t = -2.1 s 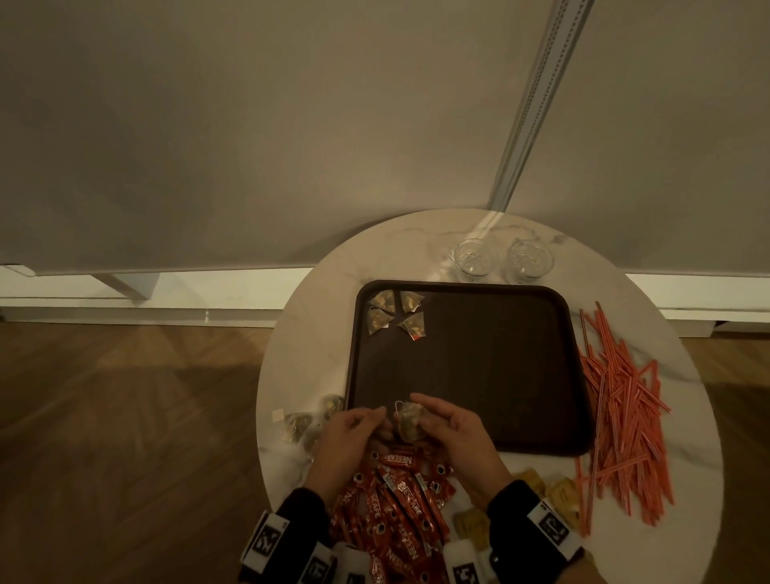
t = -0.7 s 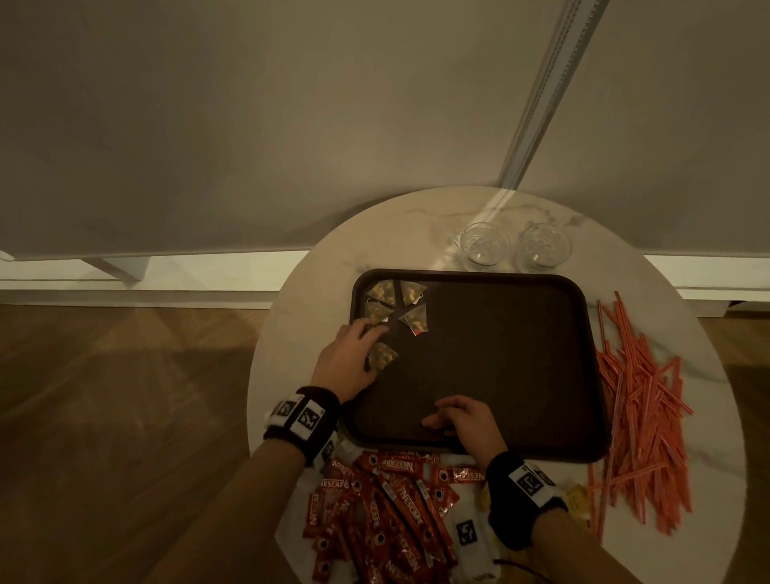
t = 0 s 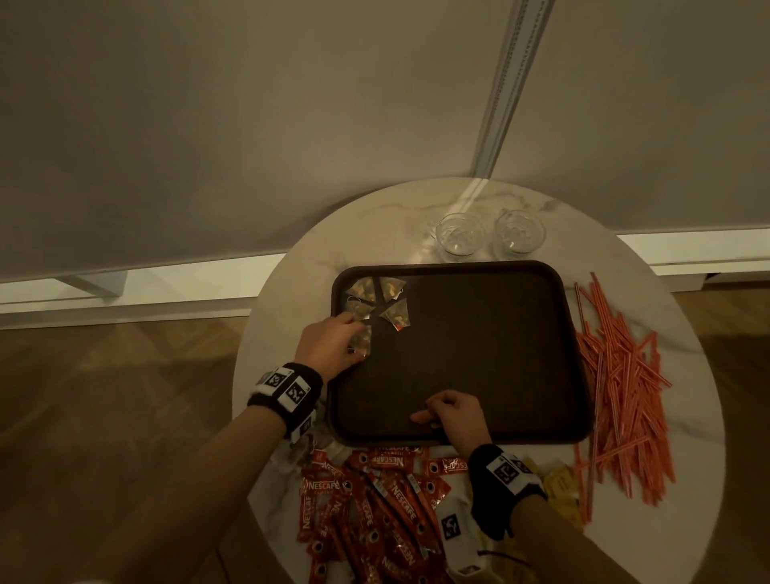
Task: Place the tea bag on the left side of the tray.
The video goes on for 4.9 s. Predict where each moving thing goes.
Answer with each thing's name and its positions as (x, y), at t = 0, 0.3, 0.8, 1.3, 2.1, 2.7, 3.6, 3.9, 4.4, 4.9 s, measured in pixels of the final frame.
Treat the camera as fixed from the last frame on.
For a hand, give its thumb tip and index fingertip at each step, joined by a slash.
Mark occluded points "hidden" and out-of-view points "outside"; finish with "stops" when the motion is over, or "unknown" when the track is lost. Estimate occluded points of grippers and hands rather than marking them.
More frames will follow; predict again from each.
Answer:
pyramid tea bag: (276, 436) (276, 436) (276, 436) (276, 436) (276, 436) (254, 433) (342, 492) (347, 493) (389, 508) (394, 485)
left hand: (367, 350)/(367, 327) (361, 348)/(364, 338) (364, 343)/(372, 325) (359, 332)/(357, 317) (272, 463)/(272, 466) (255, 425)/(256, 422) (331, 491)/(331, 494) (338, 495)/(330, 499) (371, 505)/(381, 476) (375, 480)/(383, 472)
right hand: (432, 403)/(425, 406) (433, 402)/(425, 405) (432, 403)/(425, 406) (431, 405)/(423, 408) (422, 440)/(410, 430) (414, 474)/(400, 474) (378, 524)/(364, 523) (397, 525)/(384, 513) (415, 480)/(389, 480) (413, 487)/(406, 455)

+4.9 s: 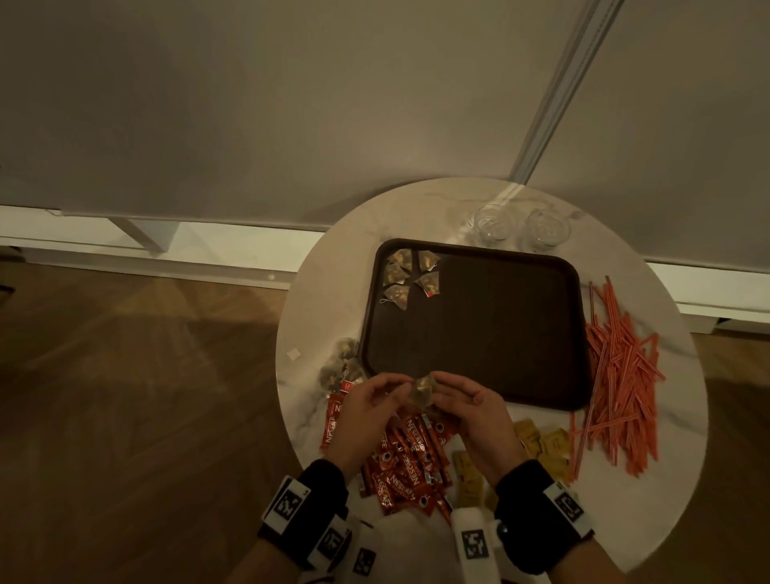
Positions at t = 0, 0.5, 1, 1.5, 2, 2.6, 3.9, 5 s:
pyramid tea bag: (421, 391) (435, 377) (443, 336) (435, 320) (428, 300) stops
left hand: (405, 386)/(413, 381) (425, 376)/(424, 371) (429, 331)/(430, 329) (424, 303)/(425, 299) (422, 318)/(417, 309) (423, 312)/(420, 312) (339, 359)/(336, 337) (354, 331)/(345, 343)
right hand: (436, 396)/(432, 374) (441, 376)/(436, 366) (447, 340)/(445, 336) (442, 323)/(443, 316) (432, 304)/(433, 296) (432, 301)/(432, 300) (438, 412)/(444, 366) (369, 363)/(368, 341)

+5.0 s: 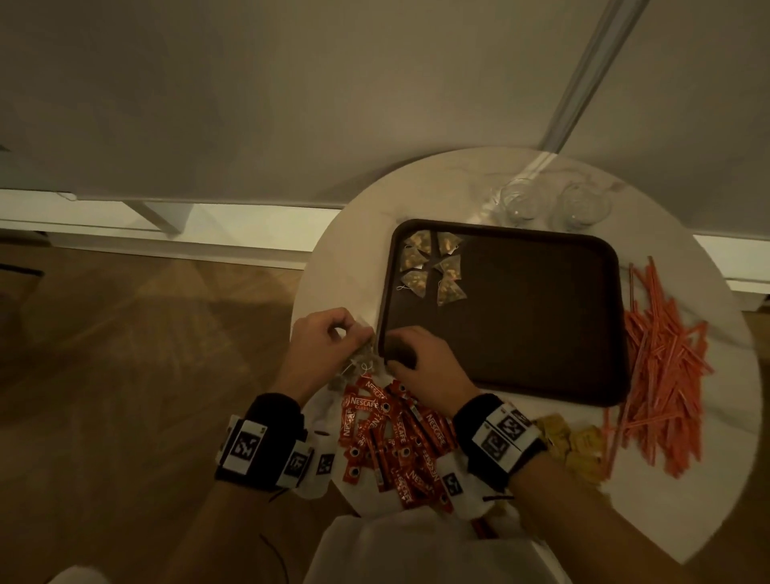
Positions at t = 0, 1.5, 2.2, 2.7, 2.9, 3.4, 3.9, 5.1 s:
left hand: (369, 327)/(360, 340) (367, 337)/(374, 345) (382, 368)/(385, 378) (375, 357)/(377, 368) (375, 356)/(377, 368) (379, 373)/(377, 371) (376, 352)/(377, 356) (384, 359)/(384, 361)
right hand: (386, 360)/(384, 335) (395, 358)/(394, 361) (399, 356)/(394, 362) (390, 368)/(390, 366) stops

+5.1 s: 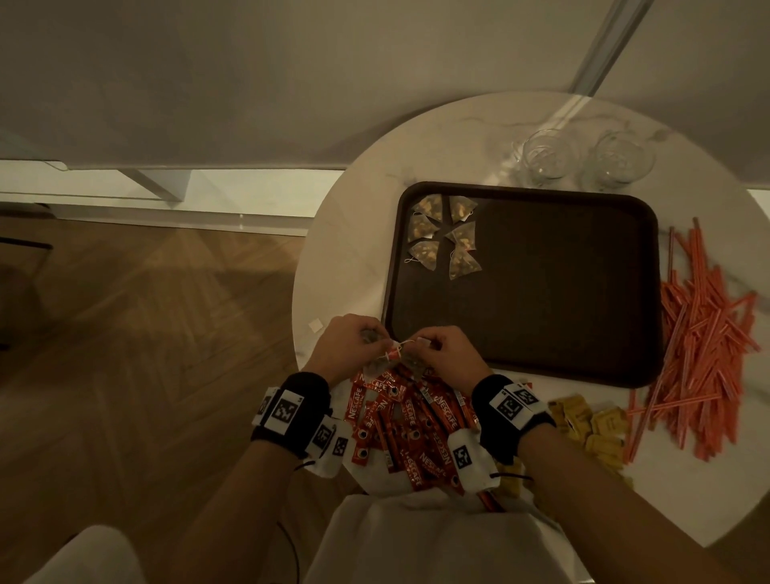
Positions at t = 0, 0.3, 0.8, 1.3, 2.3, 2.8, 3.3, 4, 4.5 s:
pyramid tea bag: (369, 335) (355, 327) (361, 332) (362, 330) (365, 338) (358, 335) (351, 333) (367, 330) (384, 304)
left hand: (391, 340)/(391, 342) (375, 324)/(376, 328) (381, 329)/(383, 330) (384, 330)/(387, 331) (392, 335)/(395, 329) (391, 324)/(400, 330) (363, 330)/(374, 328) (366, 310)/(386, 307) (393, 306)/(401, 289)
right hand: (408, 343)/(403, 350) (408, 341)/(402, 348) (408, 335)/(400, 342) (400, 339)/(399, 340) (403, 332)/(400, 333) (410, 333)/(407, 333) (416, 325)/(411, 327) (418, 329)/(415, 302) (429, 333)/(417, 331)

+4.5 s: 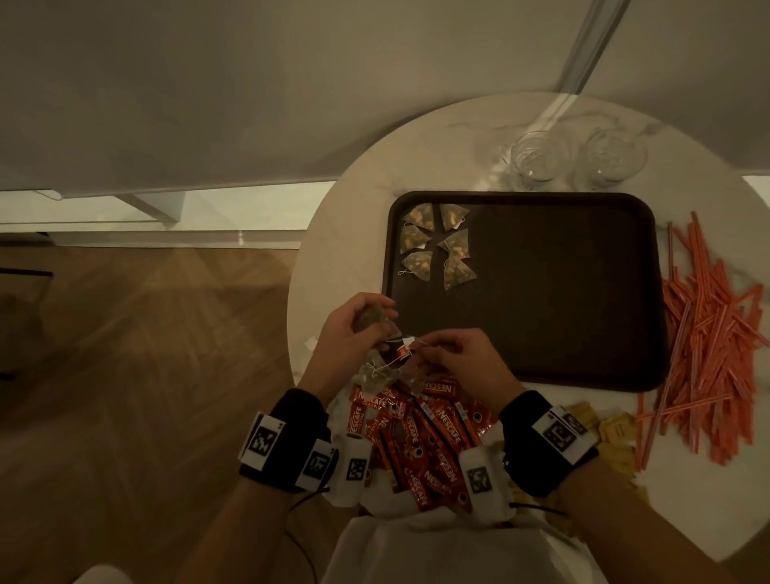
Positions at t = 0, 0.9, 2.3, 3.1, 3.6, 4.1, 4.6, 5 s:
pyramid tea bag: (377, 321) (446, 334) (420, 300) (415, 295) (411, 300) stops
pyramid tea bag: hidden hidden (408, 374) (408, 374) (410, 372) (445, 372) (484, 460) (507, 465)
pyramid tea bag: hidden hidden (383, 368) (383, 368) (380, 372) (357, 341) (365, 345) (365, 345)
left hand: (386, 324)/(393, 306) (445, 335)/(451, 327) (419, 296)/(418, 291) (425, 292)/(414, 281) (395, 375)/(389, 361) (350, 330)/(348, 330) (453, 439)/(466, 436) (446, 459)/(452, 441)
right hand: (425, 348)/(413, 347) (468, 314)/(435, 317) (465, 304)/(447, 315) (468, 307)/(450, 322) (413, 365)/(415, 365) (456, 353)/(447, 364) (472, 425)/(447, 448) (507, 446)/(484, 439)

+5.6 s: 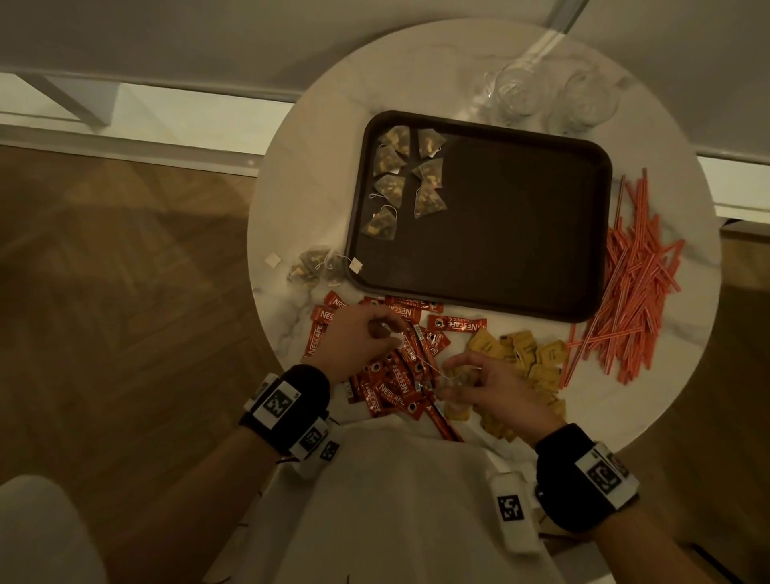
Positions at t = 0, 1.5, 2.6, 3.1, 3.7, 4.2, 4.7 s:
pyramid tea bag: (428, 201) (428, 201) (428, 201) (428, 201) (428, 201) (428, 201) (406, 194)
pyramid tea bag: (458, 380) (430, 249) (421, 236) (408, 228) stops
left hand: (401, 338)/(405, 327) (429, 234)/(432, 235) (389, 240)/(395, 206) (385, 228)/(387, 217) (379, 226)/(388, 210) (388, 193)/(388, 165) (387, 193)/(387, 180)
right hand: (439, 389)/(442, 366) (451, 293)/(435, 292) (419, 253)/(431, 225) (412, 234)/(409, 217) (408, 234)/(407, 218) (446, 217)/(450, 194) (417, 202)/(415, 192)

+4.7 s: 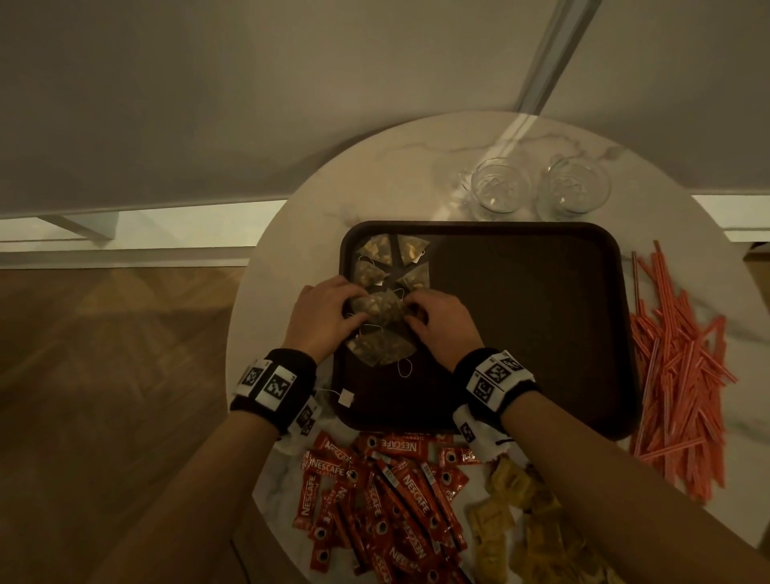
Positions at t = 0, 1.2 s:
left hand: (372, 313)/(370, 297) (380, 251)/(388, 229)
right hand: (406, 318)/(402, 305) (416, 261)/(415, 232)

